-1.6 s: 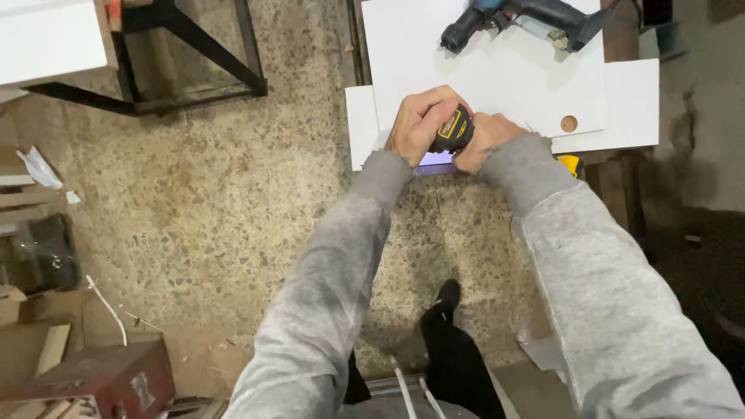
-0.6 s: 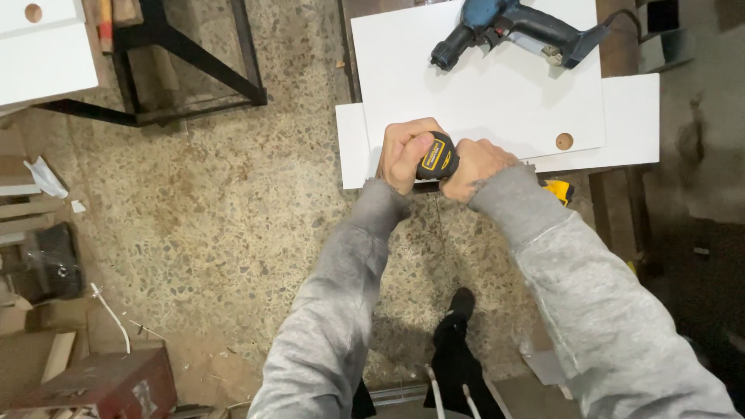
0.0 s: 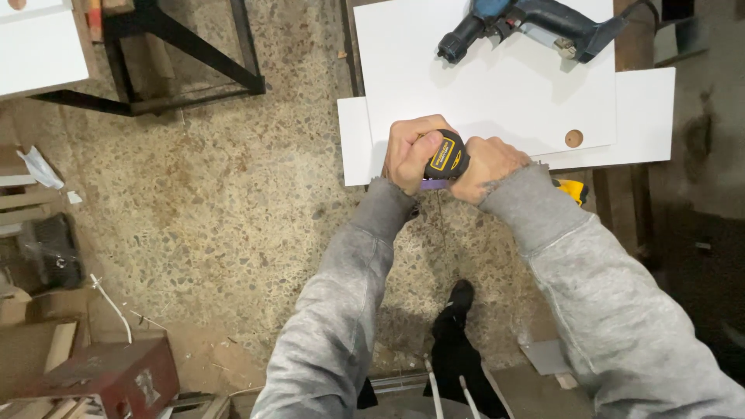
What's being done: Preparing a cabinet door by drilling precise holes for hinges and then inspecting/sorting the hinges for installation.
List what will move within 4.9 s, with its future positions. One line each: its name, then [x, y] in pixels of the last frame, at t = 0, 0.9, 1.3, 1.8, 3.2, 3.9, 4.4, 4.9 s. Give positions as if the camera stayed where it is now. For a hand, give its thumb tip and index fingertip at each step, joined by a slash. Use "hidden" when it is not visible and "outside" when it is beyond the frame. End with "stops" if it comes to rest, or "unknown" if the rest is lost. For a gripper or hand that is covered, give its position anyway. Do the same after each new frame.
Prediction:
black and yellow cordless drill: [452, 157] [449, 159] [445, 151] [418, 119] [438, 136] [439, 139] [433, 143] [432, 147]
left hand: [435, 140]/[452, 145] [432, 140]/[450, 147] [426, 132]/[446, 142] [389, 86]/[400, 87] [416, 112]/[435, 128] [418, 120]/[437, 127] [411, 121]/[433, 129] [408, 123]/[433, 133]
right hand: [455, 182]/[471, 167] [459, 186]/[471, 170] [455, 177]/[466, 168] [446, 150]/[462, 130] [453, 161]/[460, 149] [446, 164]/[463, 147] [443, 165]/[460, 149] [446, 171]/[455, 160]

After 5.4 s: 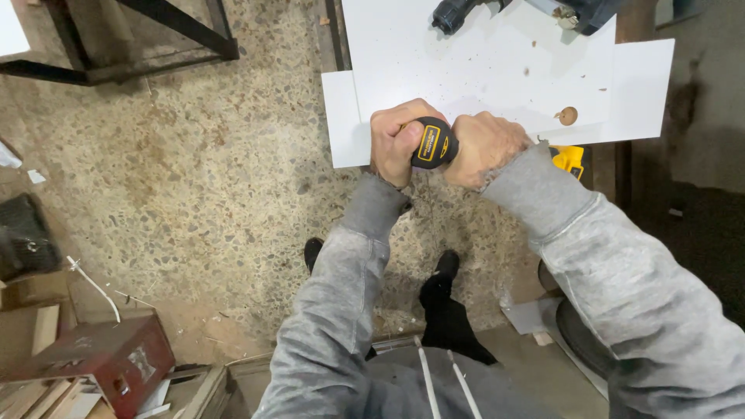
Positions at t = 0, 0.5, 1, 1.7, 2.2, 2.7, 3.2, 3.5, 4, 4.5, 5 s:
left hand: [418, 125]/[442, 130] [418, 124]/[440, 131] [418, 124]/[440, 130] [420, 128]/[442, 132] [424, 114]/[440, 121] [434, 103]/[433, 109] [438, 99]/[445, 124] [450, 108]/[444, 124] [454, 123]/[439, 128] [440, 125]/[434, 134] [454, 121]/[436, 132]
right hand: [450, 163]/[462, 151] [451, 163]/[462, 151] [447, 164]/[462, 148] [457, 162]/[464, 145] [449, 152]/[463, 138] [441, 154]/[451, 134] [445, 157]/[453, 138] [444, 158]/[439, 136] [446, 156]/[450, 137] stops

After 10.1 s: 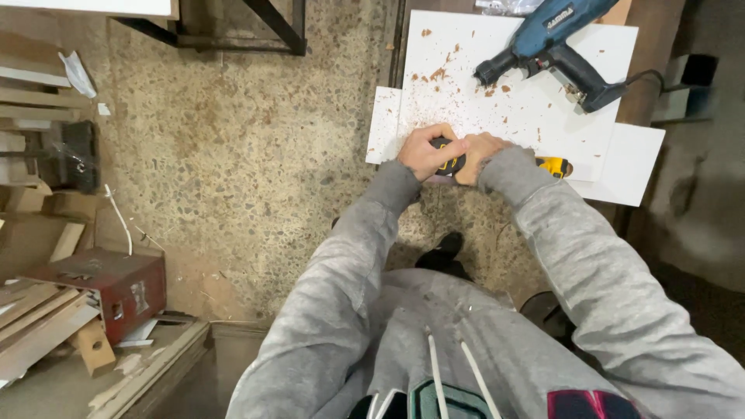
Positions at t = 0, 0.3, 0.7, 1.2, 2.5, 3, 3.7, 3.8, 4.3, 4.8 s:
right hand: [457, 172]/[465, 161] [459, 178]/[462, 164] [459, 171]/[457, 156] [465, 179]/[466, 168] [459, 176]/[457, 163] [457, 176]/[459, 163] [455, 177]/[456, 159] [454, 173]/[454, 157] [459, 190]/[466, 174] [462, 196]/[468, 186]

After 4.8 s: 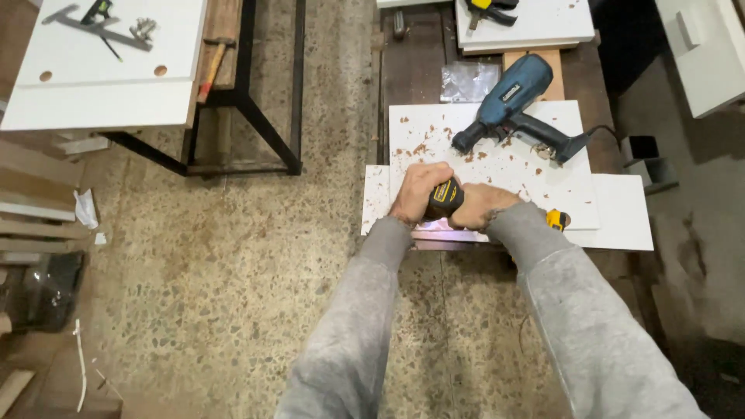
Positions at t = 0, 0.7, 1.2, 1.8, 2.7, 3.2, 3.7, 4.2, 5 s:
black and yellow cordless drill: [448, 199] [455, 208] [447, 208] [450, 207] [450, 209] [452, 208] [452, 211] [455, 212] [500, 217]
left hand: [448, 176]/[453, 193] [453, 181]/[455, 198] [445, 181]/[454, 198] [444, 181]/[454, 198] [446, 183]/[455, 200] [446, 182]/[455, 199] [444, 181]/[453, 199] [452, 183]/[460, 200] [475, 176]/[464, 186]
right hand: [459, 227]/[463, 222] [457, 232]/[456, 221] [459, 230]/[463, 222] [460, 230]/[464, 223] [460, 231]/[464, 224] [460, 231]/[465, 223] [461, 230]/[464, 224] [467, 233]/[470, 226] [510, 153]/[534, 123]

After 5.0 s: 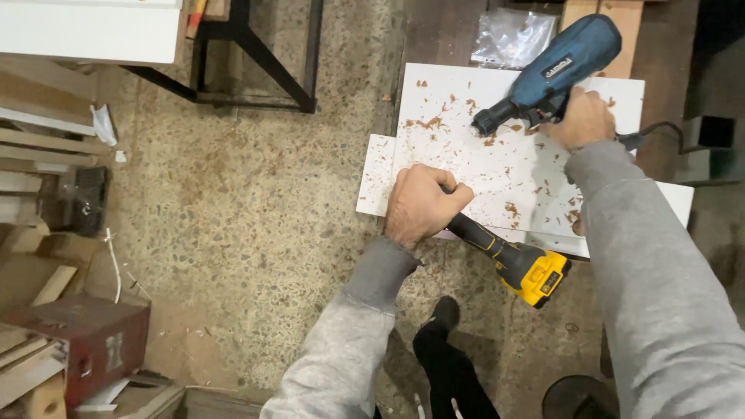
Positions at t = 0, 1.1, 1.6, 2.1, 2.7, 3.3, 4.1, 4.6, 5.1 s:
black and yellow cordless drill: [487, 242] [468, 242] [470, 246] [462, 247] [466, 242] [468, 246] [472, 248] stops
blue corded air blower gun: [556, 79] outside outside outside outside outside [633, 344] [563, 330] [458, 340]
left hand: [469, 190]/[456, 196] [449, 199]/[439, 203] [450, 202]/[440, 202] [445, 202]/[437, 201] [445, 198]/[436, 198] [445, 201]/[437, 201] [450, 199]/[442, 201] stops
right hand: [535, 136]/[574, 102] [684, 413]/[710, 418] outside outside outside [622, 387]/[623, 380] [579, 318]/[569, 326] [502, 308]/[499, 304] [438, 333]/[442, 325]

